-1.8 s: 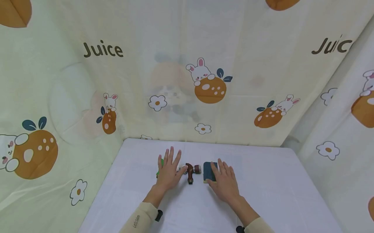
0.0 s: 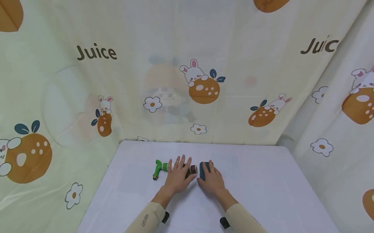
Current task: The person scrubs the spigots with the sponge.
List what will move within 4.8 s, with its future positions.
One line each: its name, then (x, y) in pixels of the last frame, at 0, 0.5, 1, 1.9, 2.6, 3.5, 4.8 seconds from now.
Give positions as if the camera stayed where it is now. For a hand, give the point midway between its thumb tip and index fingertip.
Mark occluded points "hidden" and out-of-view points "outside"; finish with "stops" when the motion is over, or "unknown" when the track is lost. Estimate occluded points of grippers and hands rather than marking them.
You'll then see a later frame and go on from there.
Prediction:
brown spigot: (192, 170) (192, 170) (195, 170) (195, 171) (192, 165) (188, 159) (192, 163)
blue and yellow sponge: (204, 170) (207, 168) (205, 164) (205, 161) (208, 162) (196, 165) (198, 158)
left hand: (199, 164) (202, 166) (201, 168) (208, 175) (196, 157) (197, 159) (202, 160)
right hand: (207, 168) (210, 166) (210, 164) (208, 159) (212, 160) (198, 161) (201, 152)

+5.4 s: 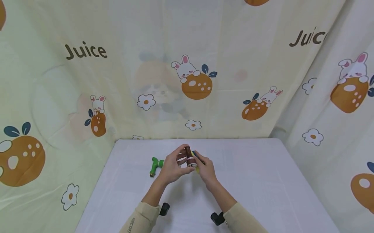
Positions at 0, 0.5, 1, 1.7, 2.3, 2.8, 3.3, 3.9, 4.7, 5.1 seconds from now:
brown spigot: (189, 158) (183, 156) (181, 154) (186, 157) (190, 161) (187, 160) (185, 157) (189, 160) (186, 151) (185, 156)
left hand: (198, 155) (191, 155) (193, 156) (196, 157) (198, 159) (196, 157) (195, 157) (198, 158) (195, 148) (197, 154)

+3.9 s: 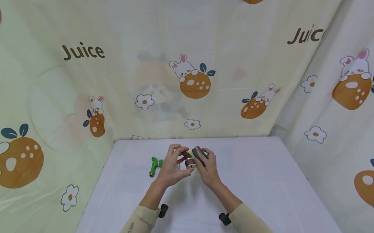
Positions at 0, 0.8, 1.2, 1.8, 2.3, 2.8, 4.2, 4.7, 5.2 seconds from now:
brown spigot: (188, 159) (184, 150) (184, 155) (182, 159) (179, 162) (181, 165) (189, 166) (187, 161) (186, 159)
blue and yellow sponge: (198, 156) (197, 158) (197, 155) (194, 159) (193, 162) (195, 160) (196, 152) (194, 155) (196, 159)
left hand: (197, 158) (194, 148) (196, 153) (196, 155) (197, 160) stops
right hand: (201, 152) (203, 155) (202, 154) (199, 159) (198, 163) (199, 161) (201, 152) stops

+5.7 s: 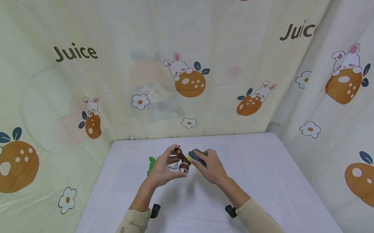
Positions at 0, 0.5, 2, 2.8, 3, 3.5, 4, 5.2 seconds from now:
brown spigot: (182, 159) (172, 154) (176, 155) (174, 155) (175, 156) (174, 153) (174, 154) (175, 157)
blue and yellow sponge: (196, 158) (188, 160) (201, 156) (188, 160) (189, 159) (193, 157) (198, 155) (191, 160)
left hand: (190, 159) (185, 156) (181, 153) (185, 156) (186, 157) (180, 151) (179, 151) (186, 156)
right hand: (199, 154) (192, 157) (203, 153) (191, 159) (192, 157) (195, 156) (200, 156) (196, 160)

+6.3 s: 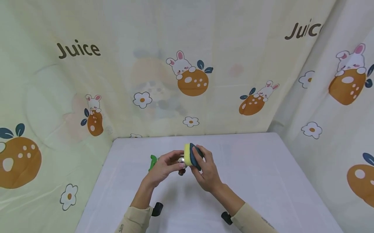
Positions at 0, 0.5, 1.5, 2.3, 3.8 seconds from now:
brown spigot: (181, 163) (183, 163) (178, 154) (182, 157) (178, 161)
left hand: (192, 157) (191, 153) (188, 153) (190, 155) (185, 150)

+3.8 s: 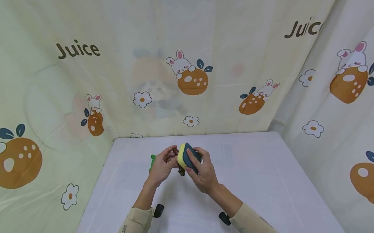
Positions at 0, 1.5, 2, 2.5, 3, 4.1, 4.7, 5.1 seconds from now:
brown spigot: (178, 161) (178, 155) (181, 158) (177, 156) (179, 161) (180, 162) (185, 165) (184, 166)
blue and yellow sponge: (188, 157) (192, 152) (195, 151) (192, 157) (193, 154) (193, 157) (197, 152) (195, 152)
left hand: (185, 150) (187, 150) (191, 154) (189, 153) (193, 157) (192, 158) (197, 162) (195, 163)
right hand: (193, 157) (197, 151) (200, 148) (196, 156) (197, 153) (196, 156) (202, 148) (201, 147)

